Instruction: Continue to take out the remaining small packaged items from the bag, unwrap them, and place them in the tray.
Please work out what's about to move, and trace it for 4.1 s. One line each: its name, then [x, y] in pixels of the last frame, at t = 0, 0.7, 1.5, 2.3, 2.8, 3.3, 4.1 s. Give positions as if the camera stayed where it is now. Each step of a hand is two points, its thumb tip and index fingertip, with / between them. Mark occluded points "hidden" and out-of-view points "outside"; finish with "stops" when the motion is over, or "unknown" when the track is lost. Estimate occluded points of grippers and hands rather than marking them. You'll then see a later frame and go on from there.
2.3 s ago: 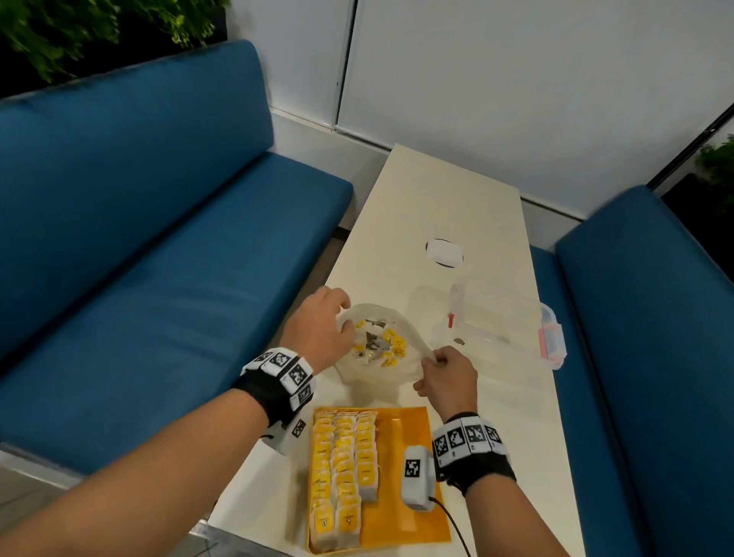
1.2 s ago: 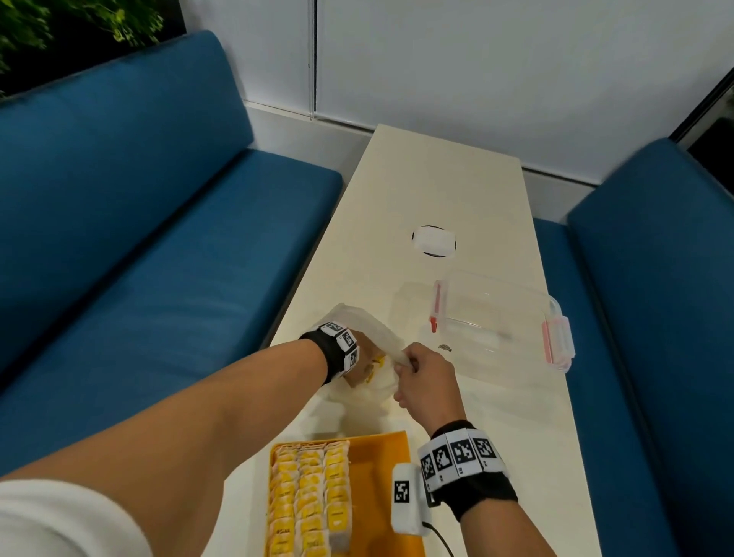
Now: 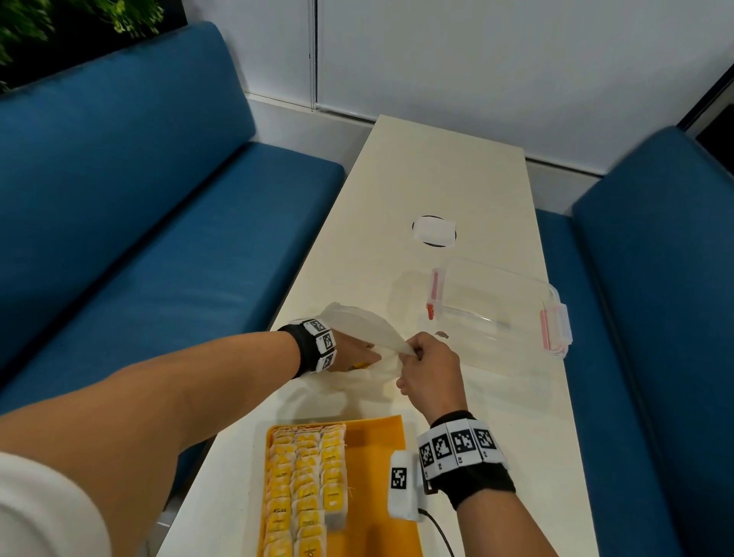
translucent plastic bag: [358, 348] [358, 351] [368, 351] [365, 334] stops
bunch of yellow and white tea bags: hidden hidden [346, 314] [298, 374] [254, 438] [216, 459] [248, 488]
tea bag with yellow tag: hidden hidden hidden [325, 382] [285, 422] [309, 452] [336, 540]
left hand: [377, 354]/[358, 358] [376, 359]/[356, 358] [365, 309]/[366, 301] [313, 347]/[322, 343] [263, 404]/[274, 399] [224, 422]/[241, 413] [254, 452]/[272, 443]
right hand: [413, 359]/[399, 359] [410, 368]/[397, 365] [409, 346]/[406, 345] [327, 382]/[329, 389] [302, 417]/[293, 420] [330, 449]/[332, 448] [348, 520]/[347, 522]

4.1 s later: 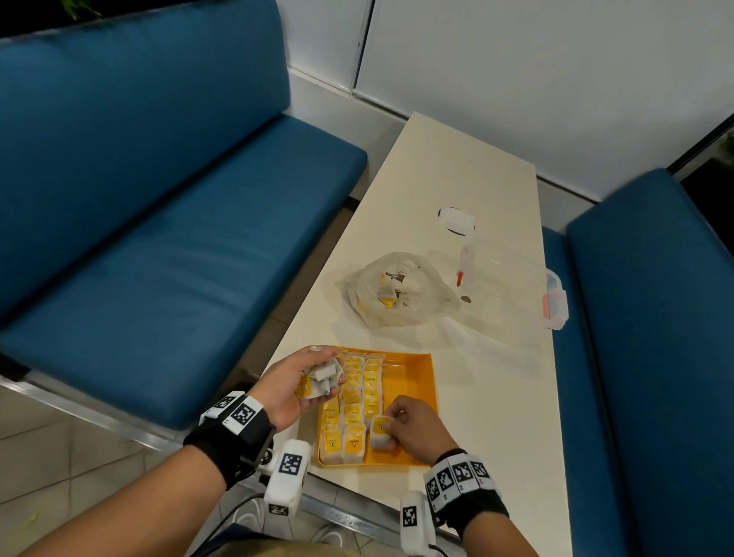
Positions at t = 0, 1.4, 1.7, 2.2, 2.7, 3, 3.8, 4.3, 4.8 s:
bunch of yellow and white tea bags: [322, 379] [323, 358] [325, 352] [328, 350] [328, 352] [326, 355] [328, 361] [329, 364] [331, 367]
tea bag with yellow tag: [382, 430] hidden hidden [372, 411] [372, 411] [372, 411] [372, 411] hidden hidden
tea bag with yellow tag: hidden hidden hidden [369, 347] [378, 347] [383, 364] [387, 424] [376, 432] [372, 432]
left hand: [331, 351]/[342, 350] [321, 324]/[349, 343] [319, 323]/[349, 337] [321, 318]/[343, 333] [321, 322]/[343, 337] [320, 324]/[341, 339] [324, 330]/[345, 345] [325, 334]/[345, 350] [324, 336]/[346, 351]
right hand: [387, 422]/[387, 422] [322, 387]/[315, 372] [328, 369]/[321, 366] [370, 347]/[381, 355] [378, 366]/[390, 365] [389, 359]/[378, 350] [395, 428]/[395, 421] [378, 436]/[384, 425] [371, 431]/[375, 426]

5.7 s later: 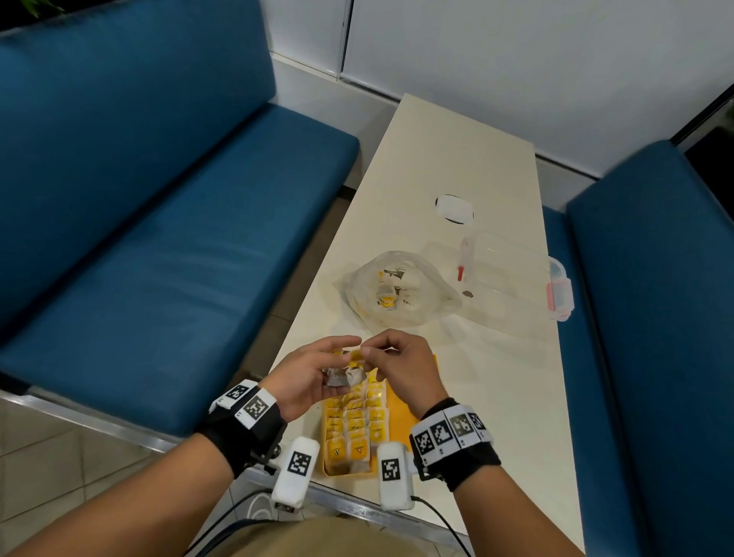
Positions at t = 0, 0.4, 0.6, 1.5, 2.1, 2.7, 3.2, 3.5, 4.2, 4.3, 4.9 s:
tea bag with yellow tag: [357, 359] [360, 344] [361, 344] [393, 418] [380, 441] stops
tea bag with yellow tag: hidden hidden hidden hidden hidden hidden [353, 370] [352, 366] [368, 368] [368, 366] [379, 374]
left hand: [351, 359]/[362, 342] [343, 365]/[361, 335] [355, 357]/[365, 342] [350, 354]/[351, 344] [353, 360]/[354, 350] [354, 362]/[355, 352] [350, 351]/[359, 350] [339, 347]/[350, 347] [367, 373]/[365, 368] [370, 376]/[368, 370] [370, 383]/[369, 362]
right hand: [366, 351]/[364, 352] [371, 338]/[371, 342] [371, 337]/[372, 341] [394, 416]/[396, 412] [386, 438]/[389, 434] [381, 432]/[387, 428] [349, 387]/[356, 373] [357, 379]/[364, 379] [379, 365]/[376, 341] [377, 367]/[375, 360] [390, 380]/[396, 378]

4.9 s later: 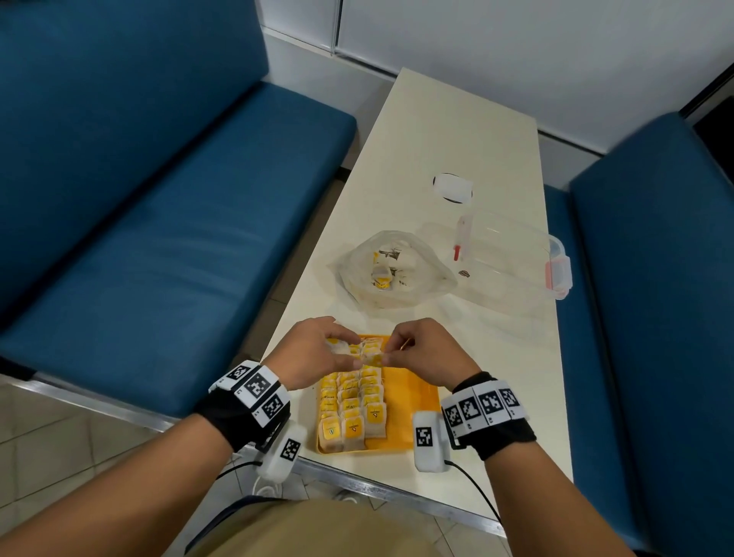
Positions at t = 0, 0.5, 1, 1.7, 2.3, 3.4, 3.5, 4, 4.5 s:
bunch of yellow and white tea bags: [337, 346] [338, 345] hidden hidden hidden [332, 376] [332, 378] [328, 379] [321, 377]
tea bag with yellow tag: [372, 354] [369, 350] [384, 415] [373, 431] [363, 432] [357, 438] stops
left hand: [363, 363]/[362, 342] [372, 361]/[362, 355] [328, 358]/[312, 354] [330, 385]/[319, 388] [322, 379]/[306, 412] [332, 315]/[351, 323] [337, 317]/[354, 323] [329, 316]/[359, 343] [345, 351]/[352, 357]
right hand: [383, 360]/[389, 358] [377, 355]/[381, 353] [394, 418]/[393, 414] [385, 433]/[385, 426] [372, 435]/[373, 427] [344, 352]/[338, 340] [343, 353]/[336, 341] [339, 368]/[332, 355] [357, 340]/[356, 336]

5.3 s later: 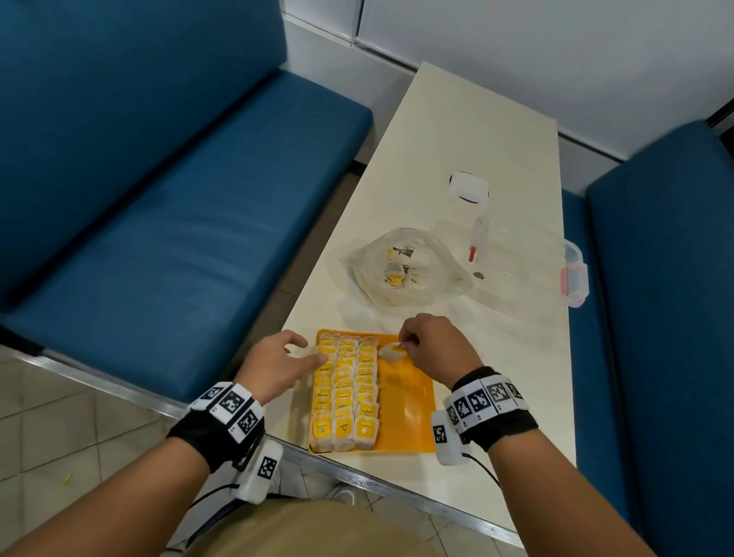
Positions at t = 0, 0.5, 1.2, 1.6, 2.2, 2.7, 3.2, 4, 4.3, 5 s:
bunch of yellow and white tea bags: hidden hidden hidden hidden [295, 372] [325, 371] [326, 356] hidden hidden hidden
tea bag with yellow tag: hidden hidden hidden hidden hidden hidden [359, 341] [364, 336] [385, 367] [382, 362]
left hand: [324, 354]/[308, 348] [320, 376]/[311, 347] [317, 379]/[308, 349] [316, 381]/[309, 351] [288, 322]/[312, 337] [328, 314]/[350, 344] [333, 313]/[349, 334] [361, 340]/[361, 339] [324, 335]/[317, 323] [319, 364]/[318, 340]
right hand: [406, 340]/[400, 341] [383, 346]/[391, 348] [383, 347]/[387, 342] [379, 347]/[382, 331] [375, 342]/[370, 317] [341, 367]/[332, 360] [372, 340]/[363, 337] [372, 340]/[373, 340] [401, 366]/[394, 366] [396, 366]/[390, 372]

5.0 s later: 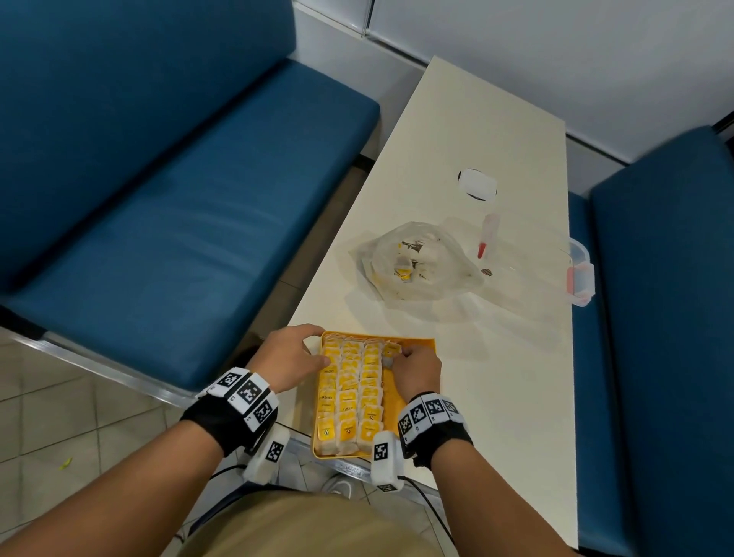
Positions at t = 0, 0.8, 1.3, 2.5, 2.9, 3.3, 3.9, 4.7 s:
tea bag with yellow tag: hidden hidden hidden [354, 337] [347, 339] [355, 335] [367, 326] [388, 359]
left hand: [329, 354]/[328, 330] [318, 319]/[311, 317] [324, 293]/[346, 313] [353, 337]/[355, 332] [336, 328]/[335, 336] [345, 324]/[345, 336] [364, 332]/[364, 332] [326, 345]/[321, 327]
right hand: [404, 358]/[397, 364] [399, 349]/[396, 365] [333, 355]/[321, 336] [350, 341]/[355, 316] [355, 343]/[355, 319] [342, 337]/[347, 324] [374, 328]/[372, 324] [393, 362]/[390, 353]

